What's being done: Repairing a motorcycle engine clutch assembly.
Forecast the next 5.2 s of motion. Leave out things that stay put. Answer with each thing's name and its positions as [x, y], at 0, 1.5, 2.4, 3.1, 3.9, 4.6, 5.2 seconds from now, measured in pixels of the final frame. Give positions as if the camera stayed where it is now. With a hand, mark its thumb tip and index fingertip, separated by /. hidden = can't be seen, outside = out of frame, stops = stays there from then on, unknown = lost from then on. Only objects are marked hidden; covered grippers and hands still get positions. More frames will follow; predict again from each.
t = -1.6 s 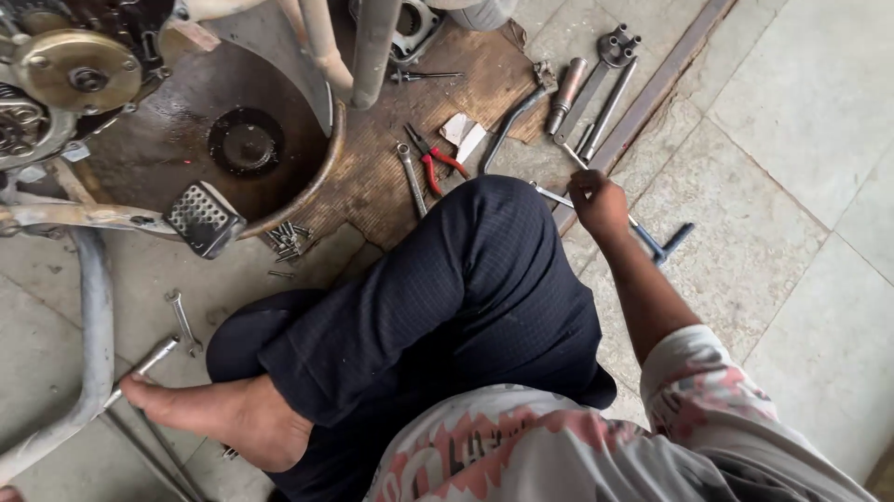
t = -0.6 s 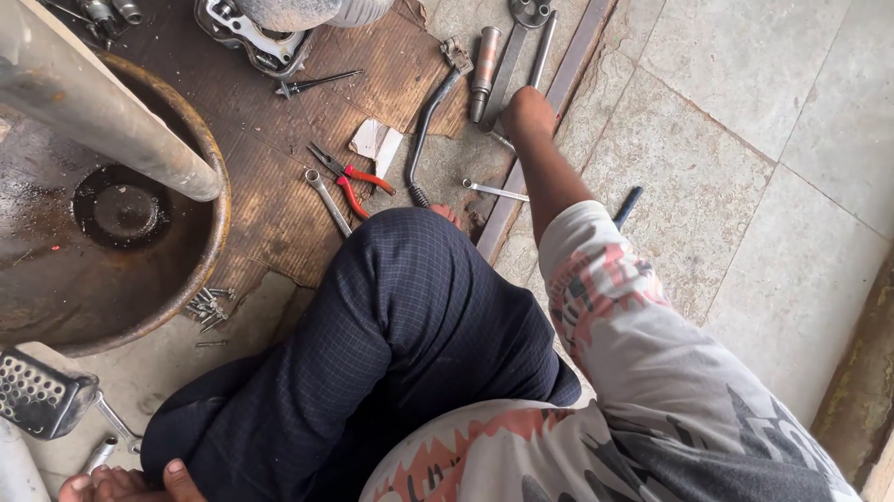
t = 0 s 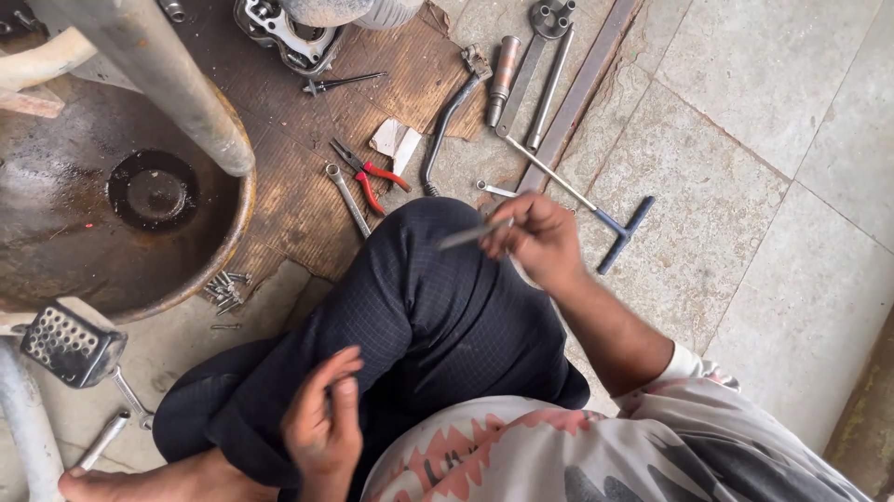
long steel screwdriver bit: [475, 233] [85, 339] outside outside outside stops
cylindrical steel impact driver: [501, 79] [516, 71] [573, 88] [268, 309] [226, 287] [246, 281] [228, 289]
left hand: [342, 378]/[335, 357] [3, 360]/outside outside outside outside outside outside
right hand: [510, 220]/[504, 212] [507, 90]/[496, 78] [579, 75]/[553, 63] [144, 391]/[137, 426] [127, 369]/[124, 395] [139, 349]/[125, 379] [118, 368]/[119, 400]

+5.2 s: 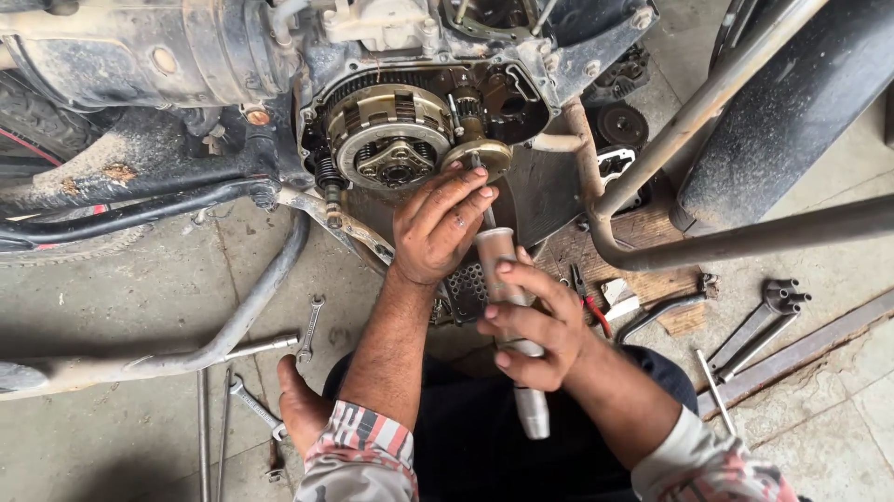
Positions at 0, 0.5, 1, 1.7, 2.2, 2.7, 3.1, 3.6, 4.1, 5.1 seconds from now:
blue T-handle socket wrench: [721, 407] [721, 407] [721, 407] [721, 407] [721, 407] [737, 426] [746, 427] [733, 462] [592, 457] outside
long steel screwdriver bit: [485, 195] [484, 197] [485, 196] [486, 209] [443, 207] [475, 203] [486, 180] [482, 180] stops
cylindrical steel impact driver: [513, 332] [523, 358] [522, 337] [540, 367] [712, 380] [643, 344] hidden hidden hidden hidden
left hand: [492, 199]/[492, 191] [492, 197]/[492, 190] [491, 196]/[492, 192] [488, 194]/[485, 189] [461, 192]/[457, 196] [488, 181]/[475, 182] [477, 178]/[484, 171] [481, 181]/[484, 171] stops
right hand: [482, 342]/[515, 371] [481, 356]/[506, 380] [487, 340]/[519, 364] [521, 359]/[555, 383] [706, 371]/[731, 357] [743, 450]/[750, 439] [765, 491]/[772, 485] outside outside/[654, 490] outside

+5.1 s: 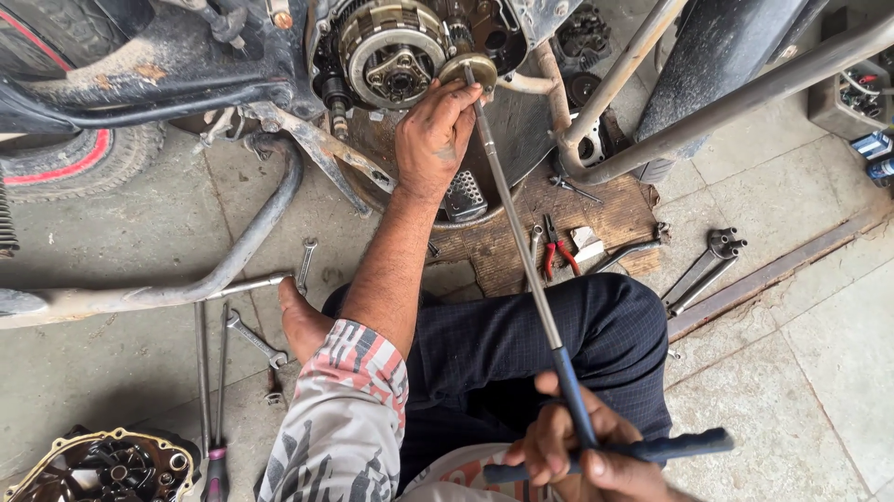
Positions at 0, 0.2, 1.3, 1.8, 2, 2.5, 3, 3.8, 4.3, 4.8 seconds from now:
blue T-handle socket wrench: [538, 293] [527, 286] [509, 270] [517, 284] [522, 292] [552, 286] [532, 274] [511, 286] [666, 289] [682, 433]
long steel screwdriver bit: [474, 92] [476, 86] [466, 81] [481, 83] [490, 84] [496, 89] [484, 85] [478, 92] [465, 100] [458, 99]
left hand: [475, 102]/[475, 87] [475, 101]/[478, 88] [650, 407]/[663, 358] [498, 287]/[512, 242] [455, 142]/[451, 126] [472, 83]/[481, 94] [465, 90]/[476, 89] [464, 94]/[475, 91] [464, 88]/[478, 86] [465, 74]/[472, 82]
right hand: [592, 442]/[547, 360] [546, 457]/[521, 396] unknown

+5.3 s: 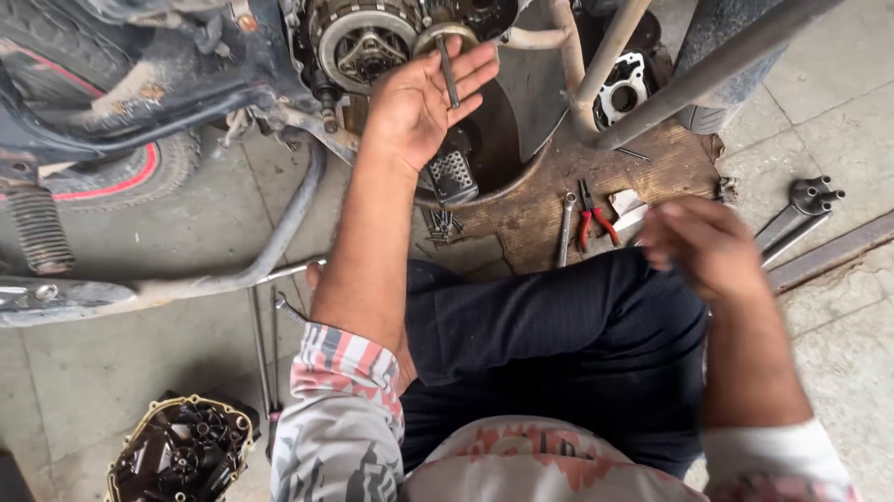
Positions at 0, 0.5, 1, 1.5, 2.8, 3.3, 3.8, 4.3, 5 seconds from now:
blue T-handle socket wrench: [736, 379] [725, 334] [707, 258] stops
long steel screwdriver bit: [448, 74] [440, 76] [442, 72] [437, 76] [437, 81] [428, 184] [436, 224] [436, 251] [466, 282]
left hand: [432, 51]/[461, 45] [424, 59]/[453, 62] [431, 48]/[459, 64] [427, 55]/[449, 74] [426, 47]/[439, 60] [194, 264]/[212, 255] [197, 445]/[187, 456] [227, 363]/[223, 361] [457, 275]/[461, 255]
right hand: [672, 209]/[655, 218] [449, 84]/[433, 107] [453, 97]/[436, 117] [445, 98]/[435, 122] [439, 97]/[435, 113] [448, 224]/[430, 227] [454, 247]/[441, 248] [454, 273]/[436, 272] [638, 297]/[609, 296]

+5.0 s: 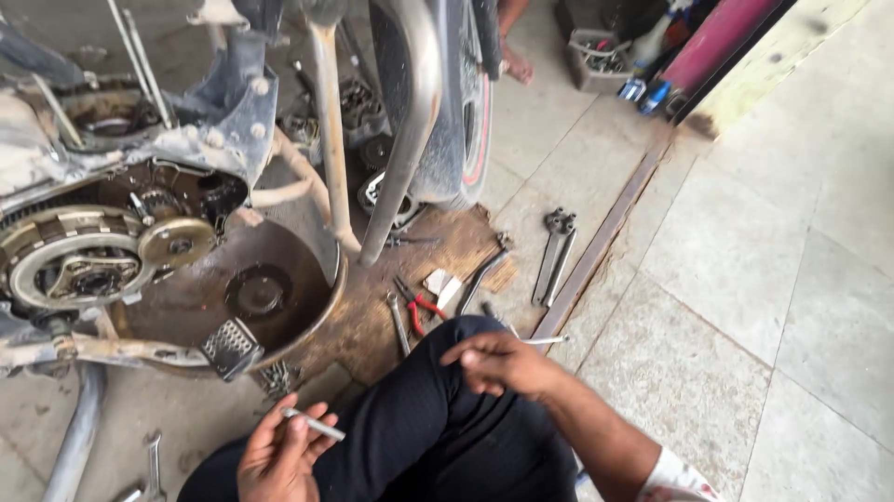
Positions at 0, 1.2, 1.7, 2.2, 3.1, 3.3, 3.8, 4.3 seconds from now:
blue T-handle socket wrench: [491, 308] [491, 308] [491, 308] [491, 308] [568, 402] [578, 400] [469, 353] [586, 347]
long steel screwdriver bit: [316, 424] [254, 419] [249, 425] [244, 431] [267, 423] [241, 424] [224, 278] [264, 248]
pronged clutch nut socket: hidden hidden [673, 121] [624, 228] [614, 363] stops
left hand: [303, 422]/[301, 398] [240, 416]/[240, 407] unknown
right hand: [461, 363]/[444, 372] [741, 1]/outside [683, 124]/[674, 112] [622, 230]/[633, 222] [577, 428]/[590, 426] [601, 420]/[607, 419] [615, 425]/[566, 363] [639, 406]/[628, 366]

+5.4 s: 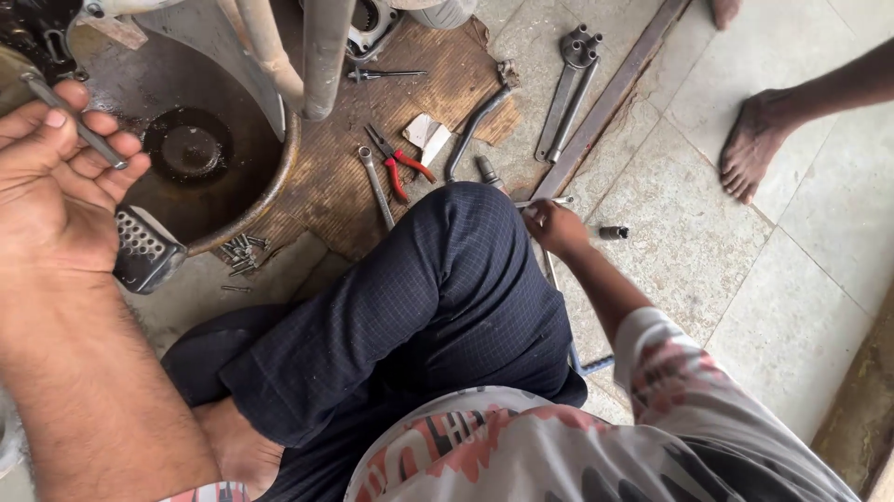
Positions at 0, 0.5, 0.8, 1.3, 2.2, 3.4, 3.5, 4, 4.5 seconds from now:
long steel screwdriver bit: [77, 121] [113, 118] [114, 114] [119, 111] [124, 113] [107, 117] [104, 129] [90, 134] [103, 124]
cylindrical steel impact driver: [490, 174] [547, 173] [509, 184] [246, 235] [282, 259] [254, 226] [296, 237] [533, 143] [528, 152]
left hand: [70, 117]/[77, 115] [89, 109]/[102, 91] [93, 103]/[110, 84] [99, 104]/[117, 88] [106, 104]/[120, 86] [91, 114]/[104, 98] [89, 117]/[97, 100] [102, 121]/[105, 123] [86, 105]/[90, 100]
right hand: [531, 224]/[539, 214] [523, 184]/[527, 178] [460, 177]/[490, 158] [219, 256]/[213, 255] [231, 266]/[232, 275] [213, 244]/[206, 243] [272, 244]/[256, 240] [514, 150]/[537, 132] [559, 273]/[580, 261]

